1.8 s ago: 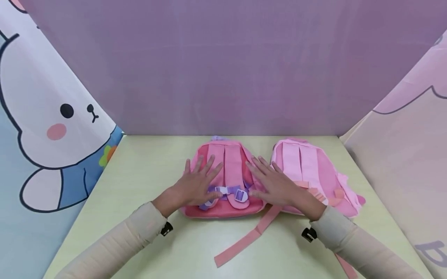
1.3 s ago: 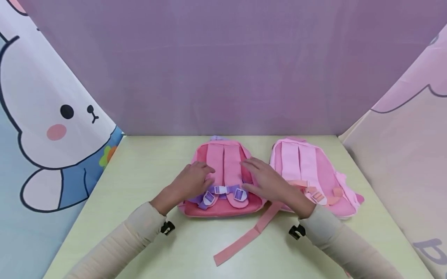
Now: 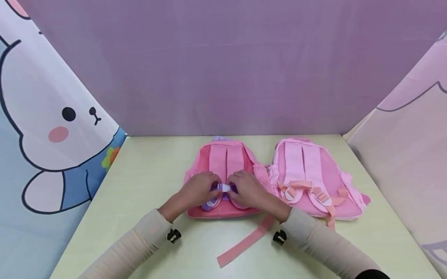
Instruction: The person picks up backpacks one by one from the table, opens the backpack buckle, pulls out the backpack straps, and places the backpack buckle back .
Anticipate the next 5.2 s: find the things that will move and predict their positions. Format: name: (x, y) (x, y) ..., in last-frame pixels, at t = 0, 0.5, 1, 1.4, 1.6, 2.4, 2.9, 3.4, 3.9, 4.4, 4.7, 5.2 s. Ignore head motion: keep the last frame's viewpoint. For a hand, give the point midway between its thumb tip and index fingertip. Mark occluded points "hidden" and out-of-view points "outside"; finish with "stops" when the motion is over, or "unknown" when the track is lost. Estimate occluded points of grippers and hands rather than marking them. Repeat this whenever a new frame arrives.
lilac pronged buckle clip: (221, 188) (223, 184) (223, 184) (224, 184) (223, 184) (224, 184) (224, 185) (222, 184) (221, 180) stops
purple backpack chest strap: (216, 188) (220, 184) (221, 184) (221, 184) (221, 184) (221, 184) (221, 185) (218, 184) (216, 181) stops
right hand: (226, 189) (229, 185) (230, 185) (230, 186) (230, 186) (231, 186) (231, 186) (230, 186) (228, 185) (224, 182) stops

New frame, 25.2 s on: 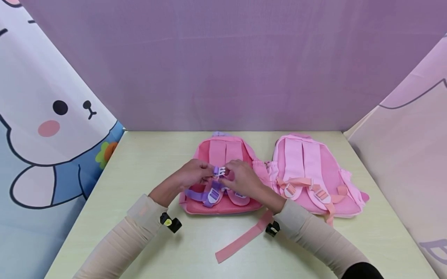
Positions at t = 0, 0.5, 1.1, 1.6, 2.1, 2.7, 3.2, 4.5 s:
lilac pronged buckle clip: (221, 171) (221, 171) (220, 171) (221, 171) (222, 172) (221, 167) (225, 182) hidden
purple backpack chest strap: (217, 178) (217, 179) (222, 179) (224, 180) (224, 181) (221, 185) stops
left hand: (214, 172) (214, 173) (215, 172) (215, 173) (216, 173) (215, 169) (219, 182) (207, 172)
right hand: (219, 178) (221, 180) (220, 181) (221, 182) (222, 183) (222, 182) (224, 185) (224, 189)

